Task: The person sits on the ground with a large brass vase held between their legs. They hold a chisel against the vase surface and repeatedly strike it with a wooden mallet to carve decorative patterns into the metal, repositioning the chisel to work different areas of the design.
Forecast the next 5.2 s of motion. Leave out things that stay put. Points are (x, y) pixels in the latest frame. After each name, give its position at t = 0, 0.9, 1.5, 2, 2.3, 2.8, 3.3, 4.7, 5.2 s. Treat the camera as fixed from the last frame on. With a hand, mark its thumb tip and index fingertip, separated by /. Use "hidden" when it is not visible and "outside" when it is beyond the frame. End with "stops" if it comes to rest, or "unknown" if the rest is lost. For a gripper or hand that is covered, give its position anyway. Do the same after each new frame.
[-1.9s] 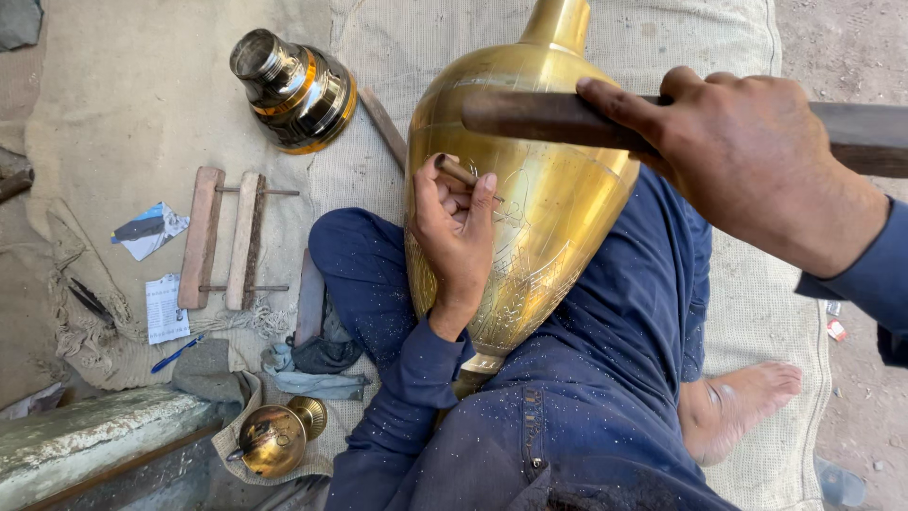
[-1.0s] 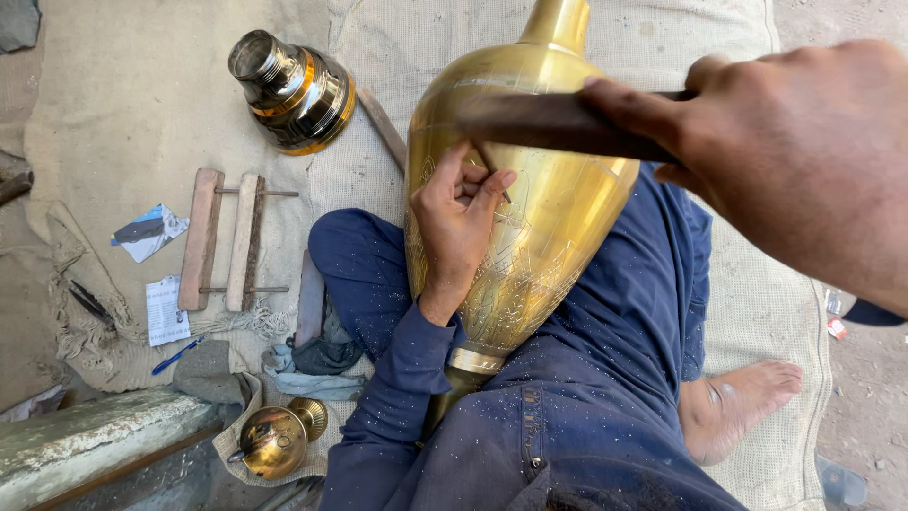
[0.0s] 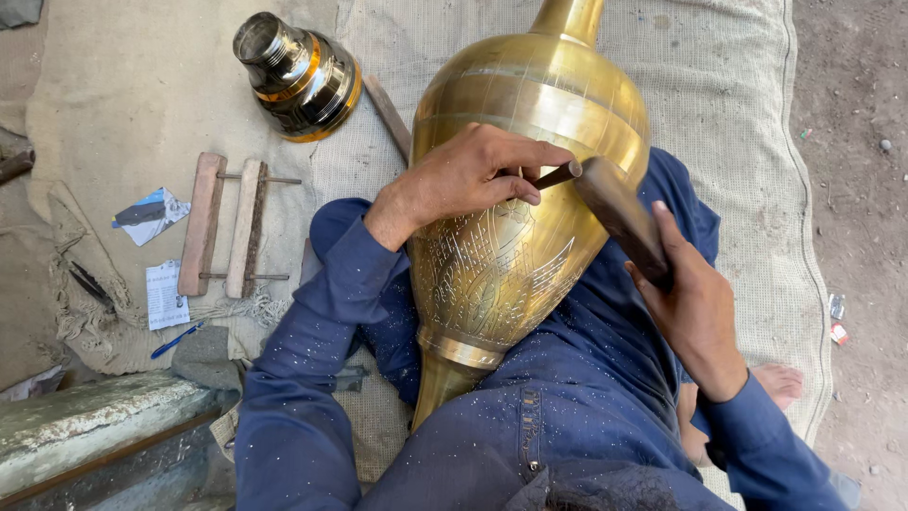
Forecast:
small metal chisel: (548, 179) (532, 161) (495, 156) (545, 180) (546, 179) (513, 164) (490, 168) (517, 181) (479, 185)
dark wooden mallet stick: (636, 234) (685, 158) (695, 162) (667, 208) (694, 180) (704, 88) (641, 115) (713, 113) (623, 104)
left hand: (541, 196)/(578, 154) (530, 185)/(545, 129) (515, 180)/(503, 125) (538, 203)/(567, 151) (539, 199)/(565, 146) (523, 191)/(515, 133) (508, 187)/(483, 139) (526, 204)/(522, 147) (502, 197)/(475, 160)
right hand: (630, 270)/(669, 207) (665, 215)/(701, 149) (669, 209)/(663, 114) (666, 245)/(718, 180) (668, 229)/(709, 181) (679, 176)/(673, 85) (643, 149)/(592, 62) (695, 189)/(709, 94) (644, 162)/(595, 76)

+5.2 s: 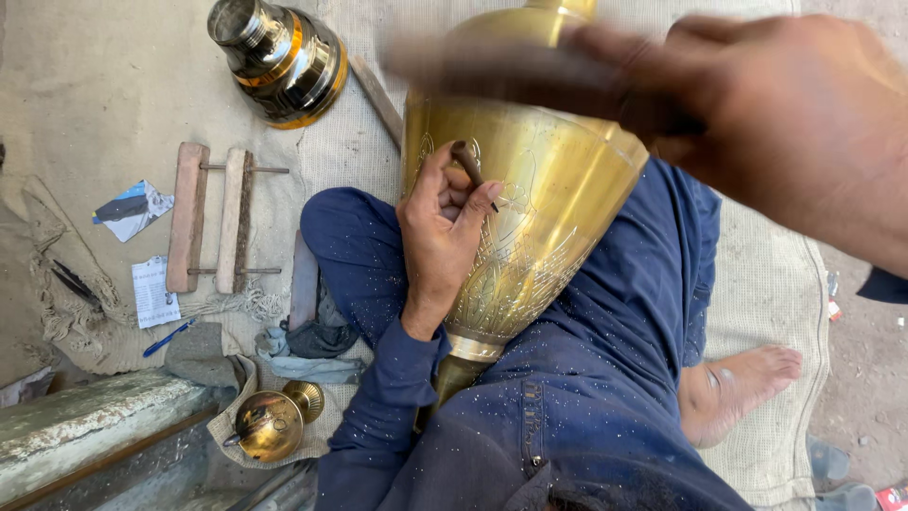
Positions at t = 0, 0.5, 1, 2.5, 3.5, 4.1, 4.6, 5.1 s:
small metal chisel: (474, 172) (467, 201) hidden (549, 173) (561, 225) (553, 249) (508, 177) (513, 180)
dark wooden mallet stick: (624, 85) (645, 119) (555, 216) (698, 187) (712, 314) (698, 345) (660, 233) (685, 117)
left hand: (498, 184)/(469, 146) (483, 197)/(466, 190) (474, 217)/(451, 206) (547, 202)/(566, 145) (544, 233)/(586, 219) (531, 239)/(571, 246) (520, 201)/(515, 143) (525, 202)/(519, 145)
right hand: (646, 145)/(595, 55) (588, 164)/(475, 114) (546, 248)/(434, 196) (679, 268)/(721, 170) (637, 327)/(697, 283) (634, 327)/(690, 291) (652, 277)/(701, 205) (684, 202)/(691, 92)

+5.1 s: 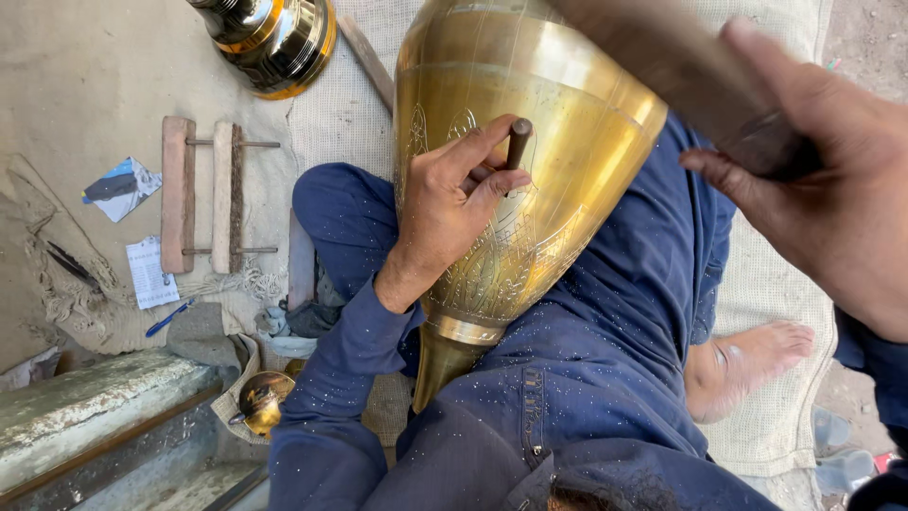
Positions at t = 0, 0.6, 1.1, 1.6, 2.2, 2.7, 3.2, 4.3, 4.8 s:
small metal chisel: (514, 153) (495, 159) (478, 175) (461, 190) (489, 171) (547, 168) (565, 190) (518, 154) (471, 161)
dark wooden mallet stick: (702, 82) (674, 119) (589, 157) (647, 132) (685, 151) (740, 207) (700, 244) (738, 88) (678, 127)
left hand: (527, 177)/(520, 115) (512, 175)/(489, 132) (491, 196)/(461, 183) (491, 192)/(452, 169) (513, 180)/(484, 140) (547, 193)/(562, 136) (544, 194)/(596, 167) (530, 179)/(523, 124) (504, 172)/(480, 133)
right hand: (697, 177)/(711, 54) (684, 163)/(642, 57) (646, 179)/(519, 110) (648, 164)/(538, 106) (681, 183)/(639, 96) (710, 255)/(746, 182) (667, 285)/(715, 248) (697, 200)/(712, 89) (683, 197)/(693, 68)

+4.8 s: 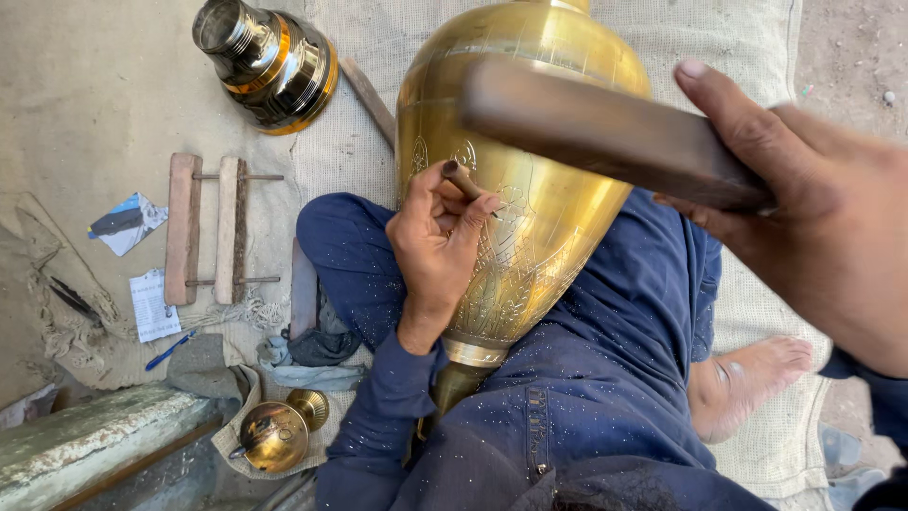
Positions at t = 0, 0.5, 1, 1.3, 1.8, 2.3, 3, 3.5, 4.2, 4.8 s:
small metal chisel: (470, 187) (535, 180) (544, 188) (551, 207) (555, 241) (550, 219) (513, 180) (464, 193) (508, 187) (543, 197)
dark wooden mallet stick: (667, 150) (721, 159) (677, 223) (737, 248) (649, 285) (701, 269) (707, 136) (662, 151) (684, 150) (678, 235)
left hand: (502, 197)/(478, 161) (538, 208)/(546, 149) (538, 220)/(561, 164) (540, 230)/(575, 187) (532, 235)/(578, 224) (529, 222)/(579, 203) (515, 209)/(519, 154) (486, 199)/(457, 168) (516, 207)/(510, 155) (534, 214)/(556, 168)
right hand: (676, 216)/(676, 96) (688, 245)/(718, 163) (672, 282)/(702, 214) (658, 312)/(704, 244) (648, 319)/(696, 268) (668, 299)/(711, 264) (661, 242)/(670, 158) (633, 193)/(589, 97) (681, 201)/(674, 106) (674, 290)/(703, 214)

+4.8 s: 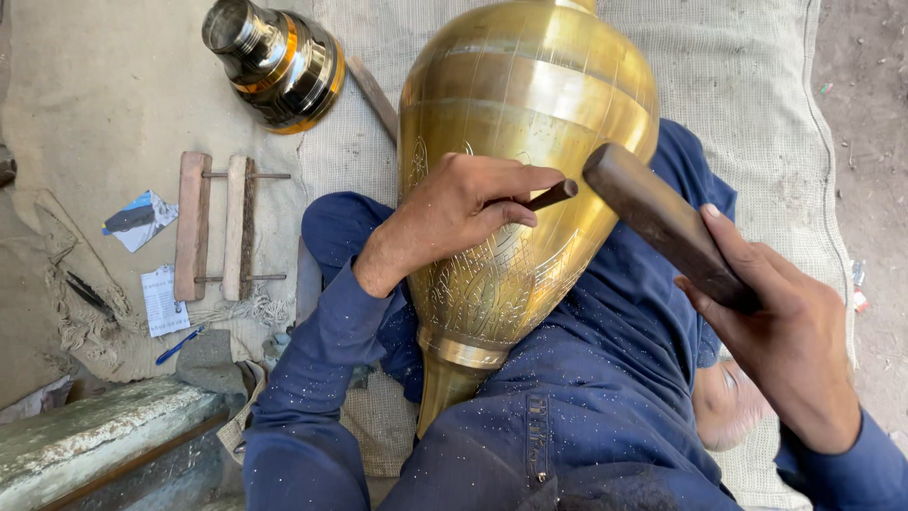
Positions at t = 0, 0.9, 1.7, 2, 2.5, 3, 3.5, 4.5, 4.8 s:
small metal chisel: (546, 199) (511, 193) (478, 204) (480, 205) (492, 200) (533, 202) (559, 220) (518, 189) (487, 194)
dark wooden mallet stick: (684, 238) (684, 162) (650, 164) (638, 176) (658, 177) (728, 207) (682, 267) (716, 186) (662, 148)
left hand: (537, 215)/(560, 169) (516, 215)/(512, 162) (500, 214)/(472, 175) (501, 217)/(480, 183) (511, 213)/(482, 171) (537, 224)/(544, 167) (545, 237)/(583, 192) (526, 213)/(525, 155) (510, 212)/(483, 162)
right hand: (679, 294)/(710, 217) (693, 224)/(690, 119) (659, 210)/(599, 129) (662, 220)/(614, 126) (680, 218)/(646, 114) (709, 278)/(717, 168) (685, 317)/(724, 253) (693, 255)/(722, 180) (675, 211)/(648, 123)

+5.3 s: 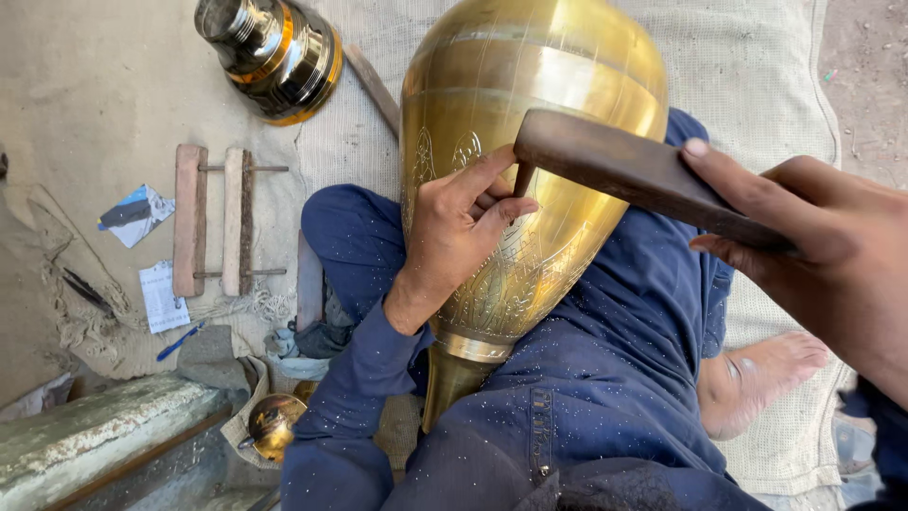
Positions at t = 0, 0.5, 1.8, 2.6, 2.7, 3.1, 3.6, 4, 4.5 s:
small metal chisel: (521, 185) (562, 217) (588, 149) (548, 127) (534, 128) (542, 121) (493, 137) (498, 139) (538, 119)
dark wooden mallet stick: (688, 187) (755, 280) (691, 193) (806, 115) (706, 130) (711, 126) (674, 78) (694, 85) (754, 77)
left hand: (532, 207)/(525, 147) (545, 235)/(587, 196) (568, 175)/(617, 128) (547, 161)/(557, 94) (545, 157)/(548, 89) (541, 148)/(539, 82) (517, 146)/(474, 108) (522, 146)/(477, 101) (551, 148)/(543, 80)
right hand: (707, 247)/(698, 150) (663, 310)/(719, 260) (672, 237)/(719, 197) (713, 188)/(752, 75) (724, 184)/(757, 65) (719, 183)/(717, 78) (658, 137)/(637, 24) (646, 104)/(598, 14) (714, 183)/(721, 67)

